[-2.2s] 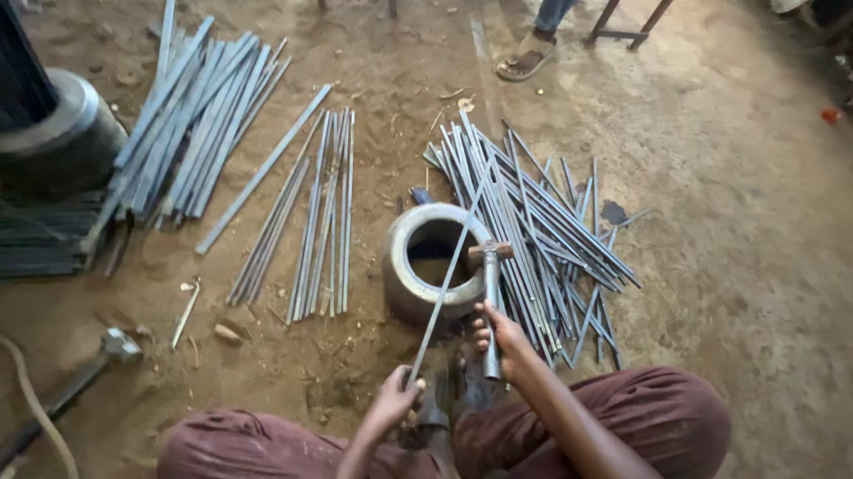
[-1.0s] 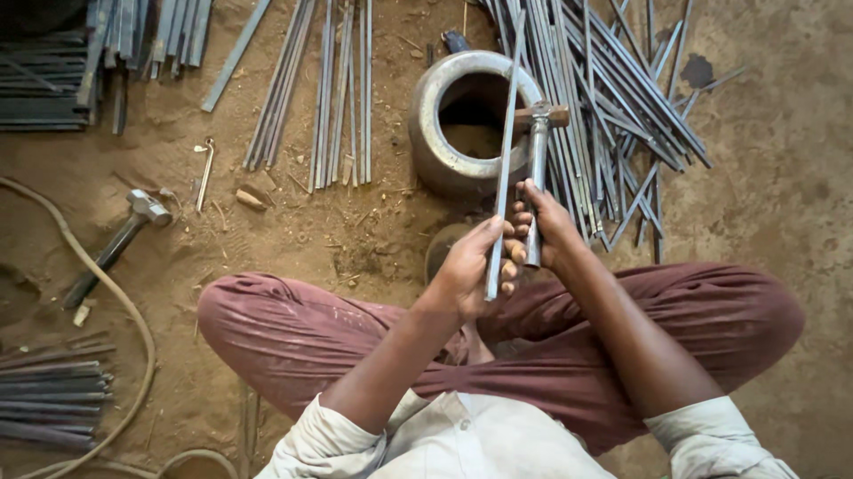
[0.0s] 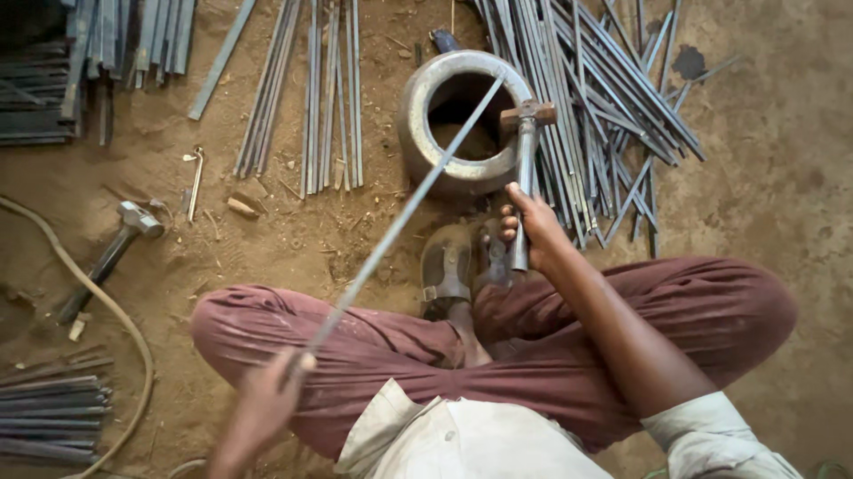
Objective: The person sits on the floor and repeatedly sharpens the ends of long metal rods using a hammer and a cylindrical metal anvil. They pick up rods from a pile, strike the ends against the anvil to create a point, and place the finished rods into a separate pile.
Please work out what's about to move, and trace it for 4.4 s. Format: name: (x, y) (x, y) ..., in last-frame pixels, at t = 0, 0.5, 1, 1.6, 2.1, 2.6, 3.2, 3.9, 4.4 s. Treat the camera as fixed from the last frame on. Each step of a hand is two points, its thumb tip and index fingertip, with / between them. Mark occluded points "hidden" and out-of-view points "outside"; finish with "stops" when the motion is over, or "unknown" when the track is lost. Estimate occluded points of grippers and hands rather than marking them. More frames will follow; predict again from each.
hammer with steel pipe handle and rusty head: (525, 173) (522, 172) (510, 172) (526, 158) (535, 114) (557, 106) (576, 97) (541, 133) (537, 134)
long thin metal rod: (396, 226) (347, 169) (349, 168) (346, 172) (351, 167) (352, 168) (356, 164) (468, 125) (491, 129)
left hand: (304, 364)/(302, 361) (214, 259)/(208, 255) (229, 249)/(217, 254) (224, 243)/(212, 250) (225, 236)/(214, 246) (229, 242)/(217, 249) (231, 243)/(219, 250) (408, 251)/(411, 249) (463, 233)/(470, 236)
right hand: (511, 185)/(513, 191) (511, 183)/(511, 191) (504, 189)/(506, 196) (515, 188)/(521, 191) (536, 137)/(556, 129) (545, 148)/(547, 160) (561, 132)/(557, 148) (539, 161)/(536, 168) (537, 164)/(535, 170)

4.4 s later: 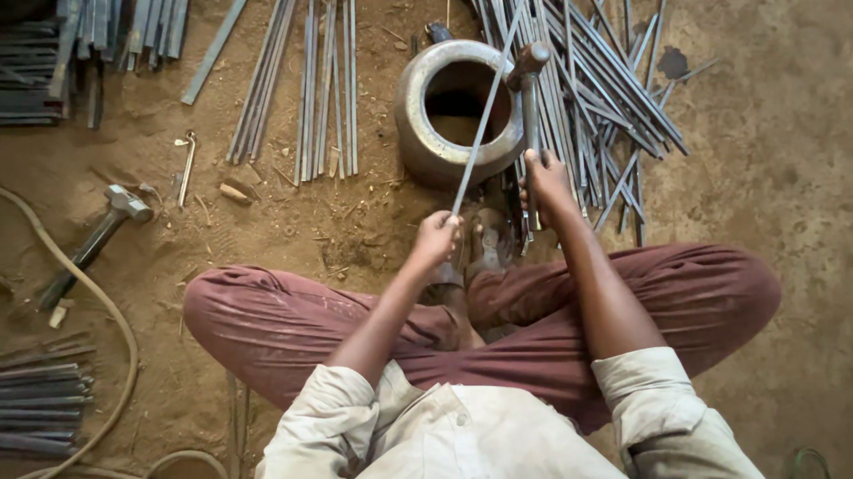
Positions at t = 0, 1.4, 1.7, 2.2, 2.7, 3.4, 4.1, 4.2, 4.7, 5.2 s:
hammer with steel pipe handle and rusty head: (530, 122) (532, 124) (530, 122) (534, 121) (562, 127) (597, 107) (543, 126) stops
long thin metal rod: (485, 117) (506, 128) (494, 130) (500, 117) (441, 99) (452, 128) (454, 140) (454, 145) (424, 192) (420, 205)
left hand: (455, 220)/(461, 223) (503, 212)/(507, 218) (477, 224)/(480, 228) (479, 218)/(483, 225) (554, 203)/(553, 208) (352, 191)/(342, 199) (442, 224)/(449, 225) (443, 226)/(458, 225) (395, 276)/(412, 276) (380, 342)/(379, 327)
right hand: (529, 152)/(528, 159) (527, 150)/(526, 158) (526, 148)/(526, 157) (516, 152)/(525, 159) (561, 132)/(550, 140) (597, 118)/(580, 122) (537, 139)/(531, 145) (536, 136)/(528, 143) (535, 140)/(535, 146) (530, 144)/(532, 151)

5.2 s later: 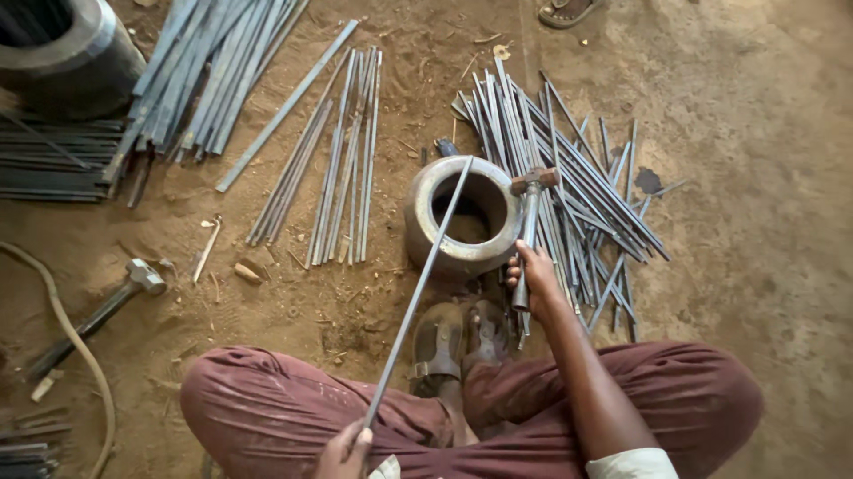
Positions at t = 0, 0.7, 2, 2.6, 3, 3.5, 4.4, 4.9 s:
hammer with steel pipe handle and rusty head: (529, 229) (604, 119) (614, 126) (525, 161) (518, 175) (533, 152) (535, 219) (525, 226)
long thin metal rod: (418, 293) (350, 271) (327, 254) (349, 239) (358, 237) (363, 238) (458, 204) (470, 231)
left hand: (371, 433)/(371, 416) (255, 364)/(256, 360) (239, 298)/(229, 307) (261, 290)/(255, 294) (265, 290)/(260, 295) (274, 288)/(264, 296) (407, 288)/(404, 285) (459, 300)/(469, 301)
right hand: (519, 243)/(520, 248) (546, 190)/(553, 186) (567, 192)/(566, 182) (515, 202)/(514, 213) (508, 215)/(511, 221) (520, 206)/(520, 217) (527, 237)/(522, 251) (508, 245)/(508, 257)

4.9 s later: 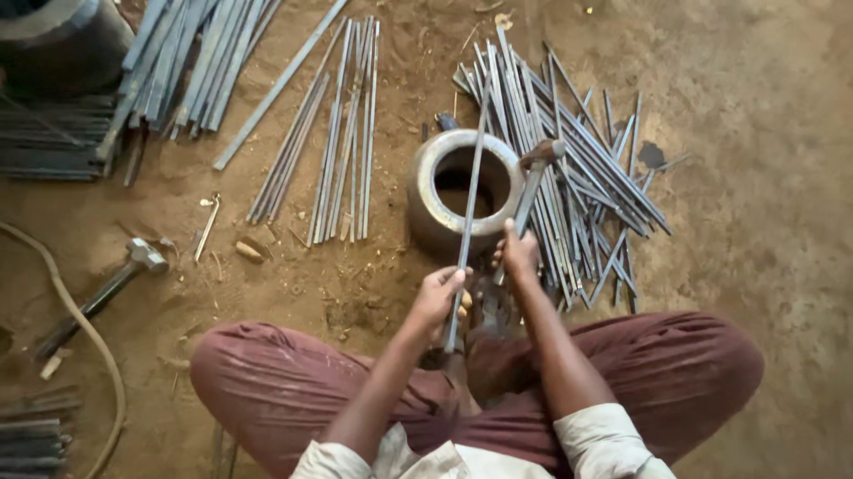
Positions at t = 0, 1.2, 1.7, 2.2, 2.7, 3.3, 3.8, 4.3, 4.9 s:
hammer with steel pipe handle and rusty head: (525, 202) (516, 202) (510, 208) (511, 206) (566, 166) (528, 161) (541, 149) (542, 153) (526, 149)
long thin metal rod: (471, 206) (466, 180) (458, 176) (464, 173) (465, 187) (446, 191) (456, 184) (440, 192) (416, 196)
left hand: (460, 275)/(469, 275) (438, 280)/(431, 275) (414, 278)/(417, 294) (398, 268)/(393, 273) (385, 267)/(382, 271) (384, 259)/(381, 264) (382, 265)/(385, 262) (364, 274)/(362, 276) (334, 284)/(335, 282)
right hand: (508, 221)/(508, 233) (483, 235)/(493, 248) (482, 236)/(489, 248) (487, 232)/(494, 245) (531, 195)/(532, 198) (508, 193)/(510, 193) (533, 186)/(518, 191) (534, 189)/(521, 198) (523, 190)/(512, 203)

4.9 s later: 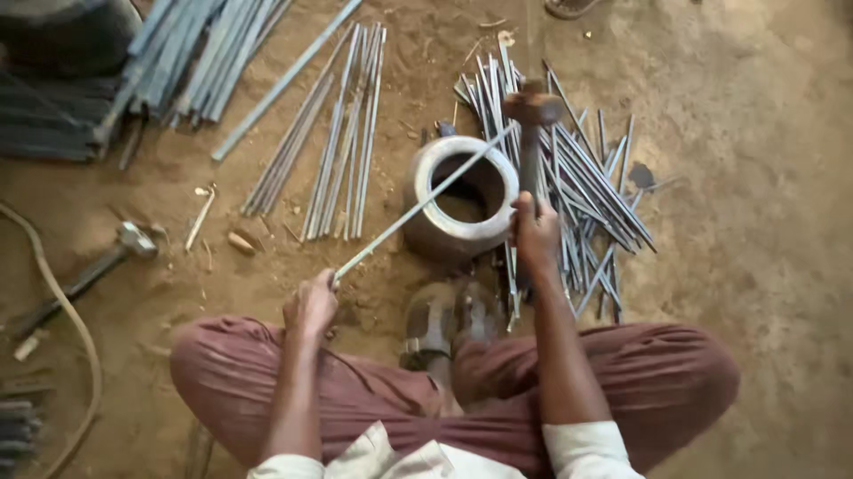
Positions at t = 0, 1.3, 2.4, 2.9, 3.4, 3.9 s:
hammer with steel pipe handle and rusty head: (529, 166) (526, 222) (759, 263) (751, 254) (742, 260) (731, 258)
long thin metal rod: (418, 206) (459, 207) (537, 198) (554, 186) hidden hidden
left hand: (332, 290)/(334, 288) (419, 294)/(415, 296) (535, 272)/(535, 271) (566, 276)/(566, 282) (593, 277)/(561, 259) (569, 277)/(556, 268)
right hand: (525, 205)/(514, 218) (526, 222)/(512, 237) (796, 250)/(765, 263) (782, 247)/(752, 249) (774, 247)/(743, 248) (768, 249)/(736, 253)

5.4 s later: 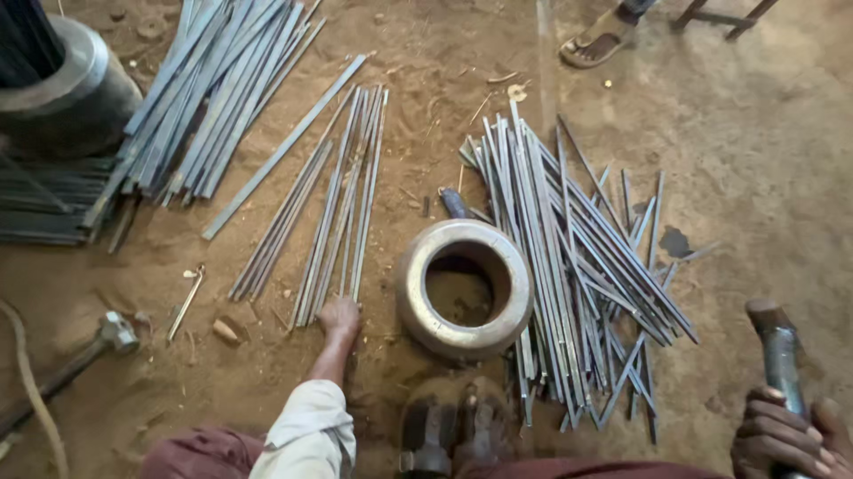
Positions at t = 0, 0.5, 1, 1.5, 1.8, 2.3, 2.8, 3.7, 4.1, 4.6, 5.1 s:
hammer with steel pipe handle and rusty head: (785, 386) (773, 375) (780, 389) (780, 418) (799, 425) (808, 441) (803, 430) (851, 356) outside (643, 309) (538, 297)
long thin metal rod: (365, 193) (372, 192) (379, 191) (378, 213) (440, 289) (484, 313) (482, 335) (474, 278) (416, 331) (386, 324) (390, 317)
left hand: (353, 304)/(351, 308) (369, 299)/(363, 307) (374, 284)/(372, 284) (375, 252)/(379, 259) (416, 387)/(417, 389) (416, 409)/(411, 401) (431, 405)/(438, 427) (366, 363)/(361, 361) (291, 384)/(287, 382) (274, 370)/(265, 374) (273, 366)/(269, 376)
right hand: (835, 409)/(790, 404) (815, 384)/(774, 379) (823, 379)/(783, 379) (820, 408)/(784, 407) (834, 407)/(804, 414) (844, 421)/(810, 432) (836, 414)/(798, 428) (814, 377)/(785, 386) (750, 373)/(741, 352) (602, 358)/(592, 326) (523, 330)/(523, 328)

